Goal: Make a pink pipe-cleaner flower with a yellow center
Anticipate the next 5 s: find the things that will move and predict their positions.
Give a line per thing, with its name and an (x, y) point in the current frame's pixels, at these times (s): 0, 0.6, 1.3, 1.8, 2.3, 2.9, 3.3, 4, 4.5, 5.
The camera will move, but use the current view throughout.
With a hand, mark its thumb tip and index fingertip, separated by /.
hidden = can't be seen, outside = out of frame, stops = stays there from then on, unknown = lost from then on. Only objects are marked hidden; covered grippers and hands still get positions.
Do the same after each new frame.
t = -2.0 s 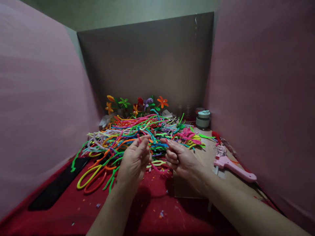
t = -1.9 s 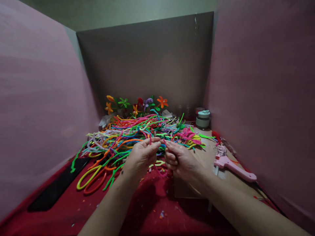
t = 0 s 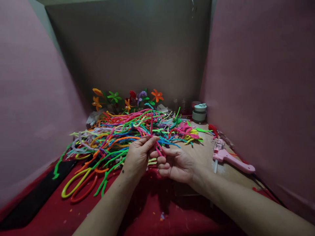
pink pipe cleaner: (157, 149) (156, 147) (158, 148) (158, 149) (161, 145) (166, 149) (156, 151) (151, 166) (164, 144) (163, 143)
left hand: (157, 138)/(158, 139) (158, 138)/(156, 142) (160, 142)/(155, 144) (161, 144)/(156, 146) (161, 146)/(159, 146) (157, 158)/(157, 161) (159, 161)/(154, 166) (157, 161)/(162, 162) (162, 153)/(157, 161) (160, 152)/(159, 155)
right hand: (161, 147)/(157, 154) (159, 152)/(159, 156) (158, 151)/(160, 157) (158, 157)/(160, 158) (161, 152)/(166, 155) (162, 162)/(166, 164) (160, 162)/(159, 166) (158, 164)/(160, 169) (163, 160)/(163, 168) (161, 152)/(162, 157)

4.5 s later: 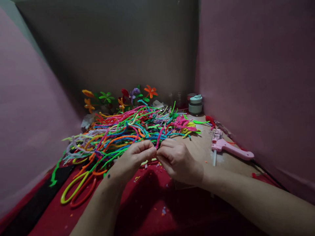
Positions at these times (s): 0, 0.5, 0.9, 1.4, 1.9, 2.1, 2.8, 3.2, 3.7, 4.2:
pink pipe cleaner: (158, 140) (158, 139) (158, 144) (154, 150) (156, 151) (157, 152) (156, 150) (156, 150) (161, 157) (158, 154)
left hand: (156, 149)/(152, 158) (155, 148)/(155, 151) (155, 149)/(153, 154) (153, 150)/(150, 157) (156, 149)/(154, 155) (156, 149)/(154, 153) (157, 146)/(154, 149) (154, 145)/(155, 149) (158, 146)/(156, 149) (155, 143)/(155, 146)
right hand: (159, 156)/(159, 164) (156, 148)/(157, 153) (156, 149)/(154, 154) (156, 151)/(157, 155) (157, 154)/(158, 159) (157, 152)/(157, 158) (157, 156)/(157, 158) (155, 155)/(156, 159) (153, 155)/(157, 163) (152, 154)/(156, 161)

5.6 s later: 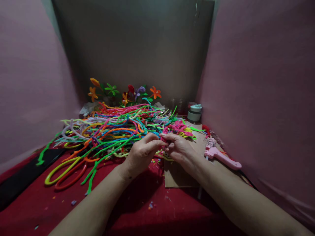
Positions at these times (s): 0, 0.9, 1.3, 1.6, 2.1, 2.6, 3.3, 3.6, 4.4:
pink pipe cleaner: (164, 136) (159, 139) (160, 139) (160, 141) (163, 144) (162, 141) (157, 138) (158, 138) (158, 140)
left hand: (160, 146)/(166, 145) (155, 144)/(157, 146) (156, 143)/(158, 147) (152, 145)/(157, 139) (158, 148)/(165, 141) (159, 148)/(164, 137) (160, 144)/(154, 145) (159, 144)/(154, 146) (158, 149)/(159, 146)
right hand: (162, 136)/(165, 136) (159, 143)/(161, 144) (159, 143)/(160, 143) (159, 145)/(161, 146) (160, 146)/(161, 146) (160, 146)/(161, 144) (157, 141)/(156, 145) (157, 140)/(157, 140) (159, 139)/(160, 138)

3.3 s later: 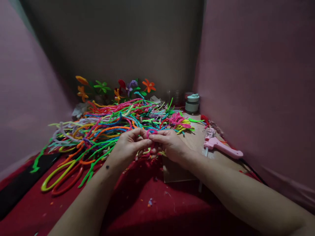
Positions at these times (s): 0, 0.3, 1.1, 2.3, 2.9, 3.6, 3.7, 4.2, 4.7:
left hand: (154, 141)/(148, 142) (153, 141)/(148, 143) (153, 146)/(155, 143) (154, 137)/(151, 141) (151, 138)/(149, 142) (152, 138)/(148, 144) (151, 138)/(149, 143) (149, 136)/(148, 138) (152, 138)/(149, 140)
right hand: (150, 138)/(151, 143) (151, 137)/(151, 137) (153, 135)/(155, 134) (151, 133)/(153, 137) (154, 132)/(157, 138) (155, 129)/(160, 137) (154, 129)/(158, 137) (151, 136)/(153, 139) (151, 133)/(155, 136)

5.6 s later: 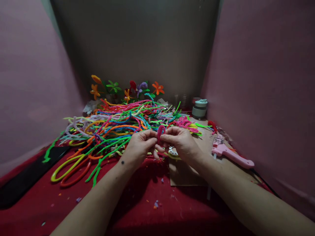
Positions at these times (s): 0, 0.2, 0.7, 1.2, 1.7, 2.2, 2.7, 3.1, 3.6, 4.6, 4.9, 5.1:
pink pipe cleaner: (161, 133) (162, 134) (163, 140) (164, 139) (164, 139) (164, 141) (163, 139) (162, 140) (162, 136) (165, 138) (163, 137) (162, 133)
left hand: (162, 141)/(161, 139) (163, 141)/(162, 139) (159, 144)/(160, 148) (165, 142)/(161, 147) (165, 142)/(159, 147) (163, 143)/(158, 150) (161, 140)/(157, 147) (162, 142)/(157, 150) (164, 140)/(159, 146) stops
right hand: (162, 136)/(165, 138) (162, 136)/(164, 135) (162, 133)/(166, 138) (162, 134)/(165, 138) (163, 131)/(164, 137) (164, 136)/(165, 139) (162, 134)/(163, 140) (161, 138)/(161, 144) (162, 132)/(163, 141) (166, 130)/(166, 134) (162, 134)/(162, 137) (160, 136)/(159, 138)

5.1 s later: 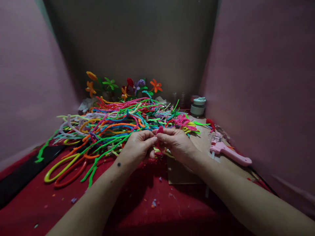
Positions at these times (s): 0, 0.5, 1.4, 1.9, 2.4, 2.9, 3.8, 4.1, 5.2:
pink pipe cleaner: (160, 132) (163, 135) (160, 135) (154, 139) (155, 136) (154, 140) (162, 130) (161, 131) (167, 133)
left hand: (162, 139)/(158, 145) (162, 141)/(158, 140) (159, 135)/(160, 132) (155, 133)/(155, 137) (156, 135)/(155, 139) (156, 132)/(155, 139) (159, 136)/(157, 142) (155, 140)/(156, 146) (161, 141)/(158, 147)
right hand: (158, 135)/(157, 137) (161, 130)/(160, 131) (154, 140)/(159, 145) (151, 142)/(155, 152) (152, 142)/(158, 150) (152, 146)/(159, 152) (159, 137)/(163, 140) (157, 138)/(161, 140) (160, 138)/(160, 140)

